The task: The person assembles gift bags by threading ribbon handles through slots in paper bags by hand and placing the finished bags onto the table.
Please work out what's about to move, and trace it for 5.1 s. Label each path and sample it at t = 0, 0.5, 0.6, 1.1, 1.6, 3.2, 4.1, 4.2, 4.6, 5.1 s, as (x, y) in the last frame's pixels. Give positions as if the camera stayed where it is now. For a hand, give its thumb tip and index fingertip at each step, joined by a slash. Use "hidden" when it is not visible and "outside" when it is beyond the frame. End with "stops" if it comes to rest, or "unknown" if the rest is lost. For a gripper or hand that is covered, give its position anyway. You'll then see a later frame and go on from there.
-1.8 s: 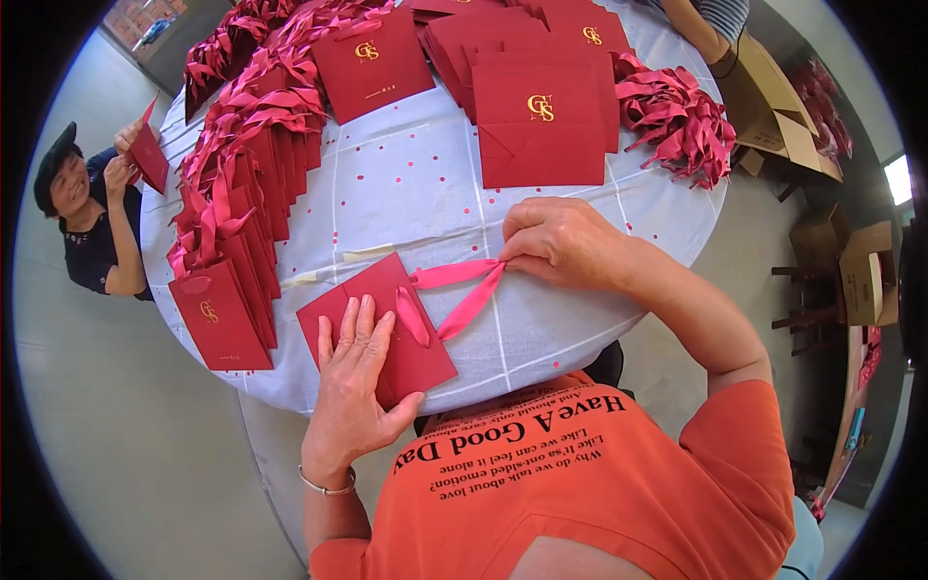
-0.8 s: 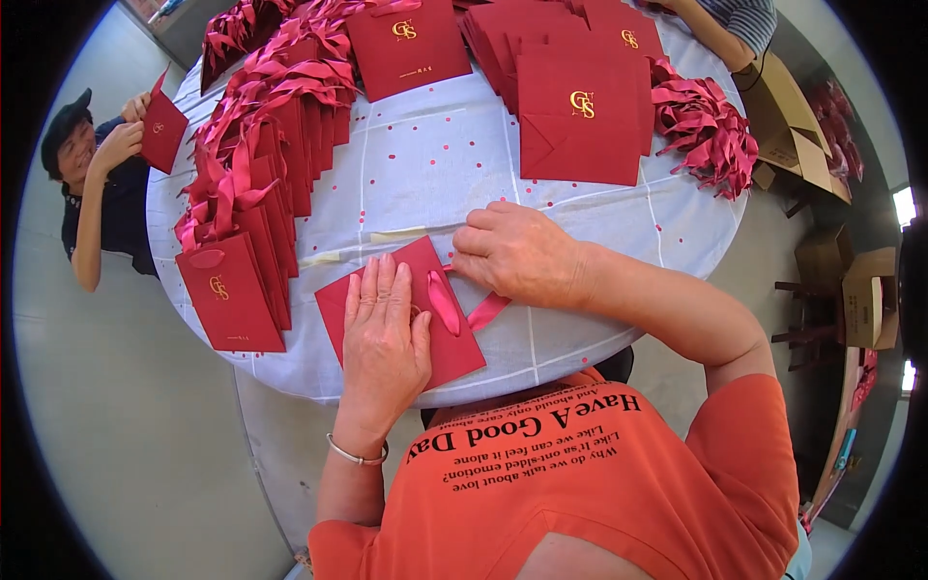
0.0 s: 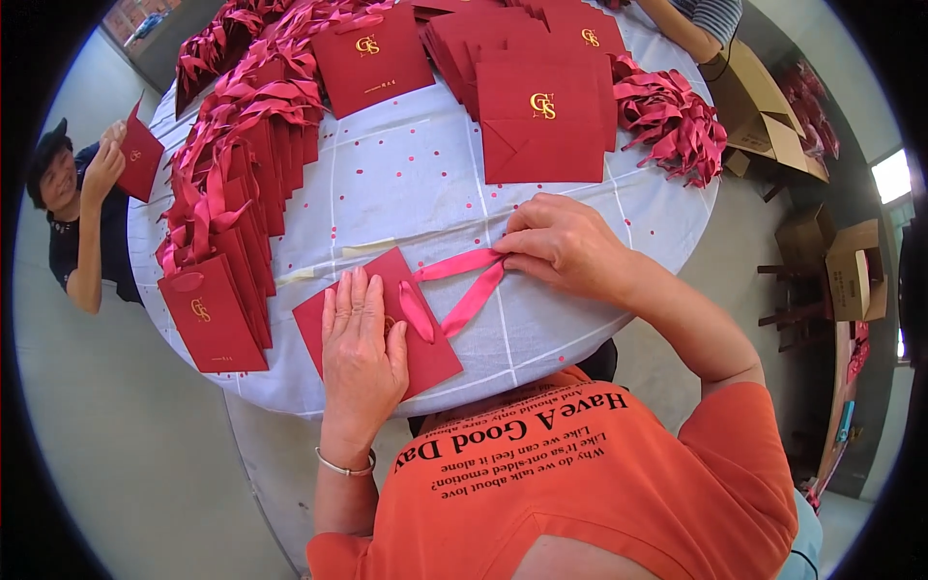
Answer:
red paper gift bag with gold logo: (378, 331) (377, 331) (377, 330) (418, 340) (427, 344) (414, 208) (391, 214) (396, 216) (418, 236) (440, 262)
pink satin ribbon: (461, 275) (437, 299) (436, 302) (448, 293) (455, 305) (350, 184) (357, 142) (359, 143) (377, 150) (403, 163)
pink satin ribbon: hidden hidden hidden hidden hidden hidden hidden hidden (703, 31) outside
left hand: (391, 323)/(373, 275) (397, 324)/(376, 276) (394, 328)/(373, 272) (408, 296)/(404, 261) (422, 309)/(412, 285) (386, 271)/(373, 271) (365, 186)/(354, 187) (369, 180)/(355, 178) (375, 189)/(373, 170) (393, 215)/(403, 189)
right hand: (514, 265)/(505, 247) (437, 283)/(430, 270) (427, 276)/(424, 267) (432, 264)/(431, 252) (448, 266)/(446, 258) (597, 128)/(594, 127) (640, 128)/(635, 118) (639, 120)/(635, 113) outside unknown

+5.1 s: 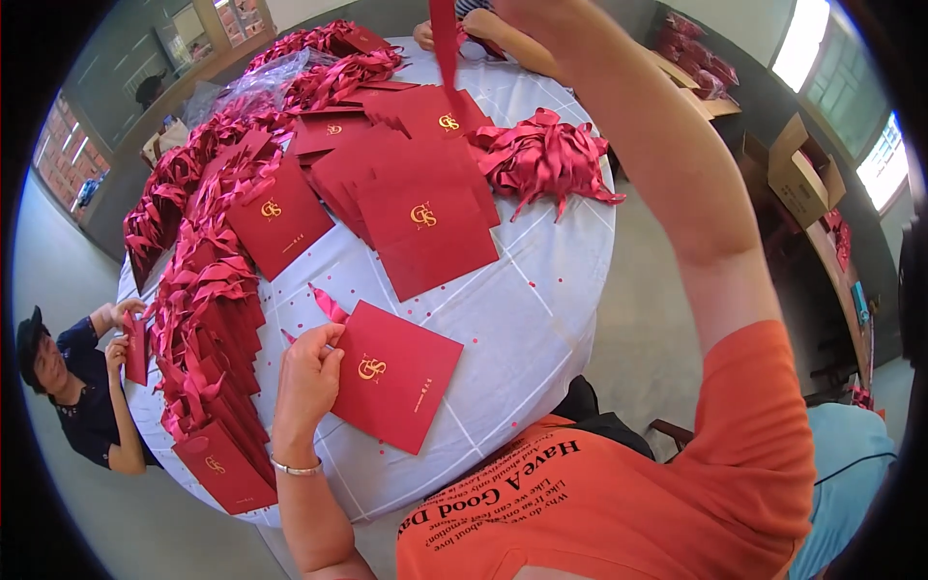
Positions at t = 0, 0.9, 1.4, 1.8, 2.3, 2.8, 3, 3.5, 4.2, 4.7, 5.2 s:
red paper gift bag with gold logo: (390, 377) (414, 405) (420, 425) (419, 428) (417, 426) (418, 426) (420, 426) (422, 427) (421, 426) (426, 432) (422, 439)
pink satin ribbon: (331, 307) (370, 315) (390, 326) (390, 329) (388, 332) (389, 331) (391, 332) (393, 331) (390, 326) (336, 359) (341, 365)
pink satin ribbon: (445, 43) (524, 275) (516, 285) (511, 290) (511, 308) (512, 316) (509, 321) (505, 321) (508, 319) (481, 375) (491, 375)
left hand: (338, 352)/(338, 328) (362, 371)/(374, 336) (391, 398)/(401, 362) (395, 394)/(405, 385) (391, 390)/(408, 383) (399, 389)/(412, 378) (400, 390)/(410, 378) (402, 391)/(412, 381) (403, 386)/(413, 373) (419, 388)/(400, 385) (413, 396)/(387, 389)
right hand: outside (427, 341)/(423, 336) (423, 359)/(420, 352) (420, 362)/(414, 353) (436, 385)/(425, 377) (429, 377)/(425, 375) (427, 377)/(427, 377) (420, 392)/(423, 383) (408, 381)/(412, 373) (411, 349)/(406, 350) (403, 387)/(399, 385)

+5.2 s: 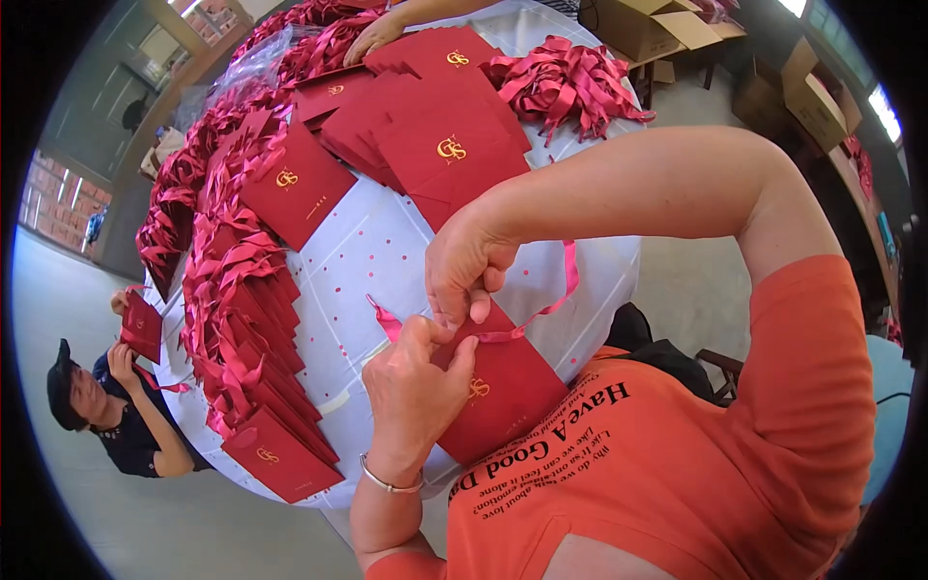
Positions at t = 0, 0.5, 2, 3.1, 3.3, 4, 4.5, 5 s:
red paper gift bag with gold logo: (484, 387) (485, 390) (484, 386) (483, 383) (483, 381) (475, 375) (474, 386) (478, 363)
pink satin ribbon: (387, 320) (387, 319) (392, 312) (445, 270) (445, 268) (441, 269) (442, 274) (442, 256)
pink satin ribbon: (548, 309) (542, 310) (507, 305) (492, 299) (471, 285) (436, 309) (441, 308) (431, 291)
left hand: (470, 342)/(441, 338) (466, 338)/(439, 337) (463, 333)/(453, 330) (458, 325)/(443, 325) (459, 324)/(444, 324) (439, 338)/(438, 322) (410, 364)/(423, 351) (409, 349)/(419, 343)
right hand: (456, 334)/(452, 333) (458, 333)/(448, 329) (414, 264)/(435, 250) (523, 297)/(514, 280) (565, 282)/(493, 256) (470, 301)/(453, 300) (466, 313)/(452, 310) (457, 315)/(442, 307)

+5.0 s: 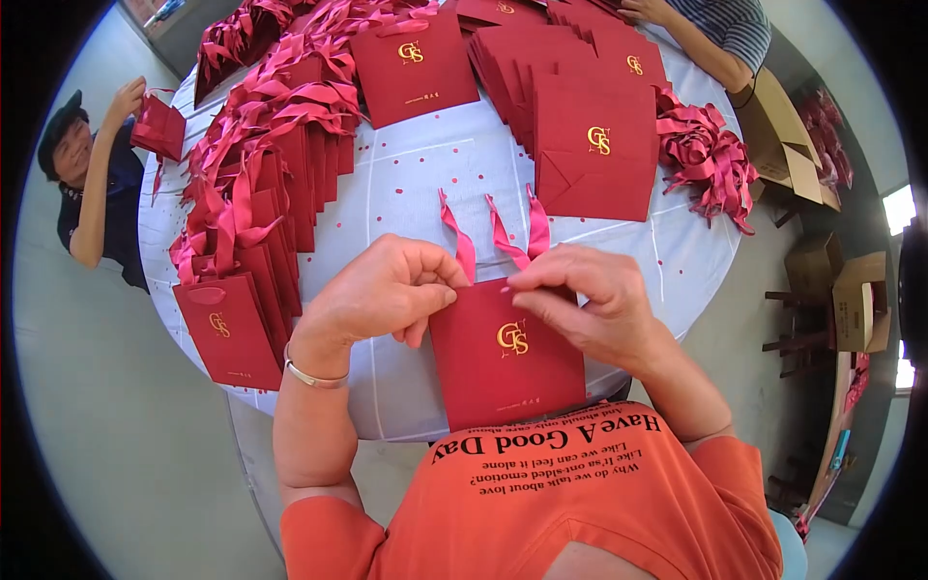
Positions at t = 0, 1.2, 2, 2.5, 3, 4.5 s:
red paper gift bag with gold logo: (509, 351) (507, 361) (515, 364) (519, 363) (517, 367) (457, 70)
pink satin ribbon: (538, 229) (540, 242) (461, 230) hidden hidden hidden
pink satin ribbon: (516, 258) (513, 264) (515, 330) (534, 353) (528, 349) outside
left hand: (448, 297)/(460, 297) (468, 300)/(476, 310) (465, 316)/(470, 317) (457, 327)/(446, 319) (455, 331)/(448, 323) (363, 174)/(344, 156)
right hand: (525, 296)/(521, 282) (499, 324)/(497, 316) (488, 282)/(485, 278) (479, 322)/(457, 314) (461, 316)/(447, 287) (559, 45)/(575, 63)

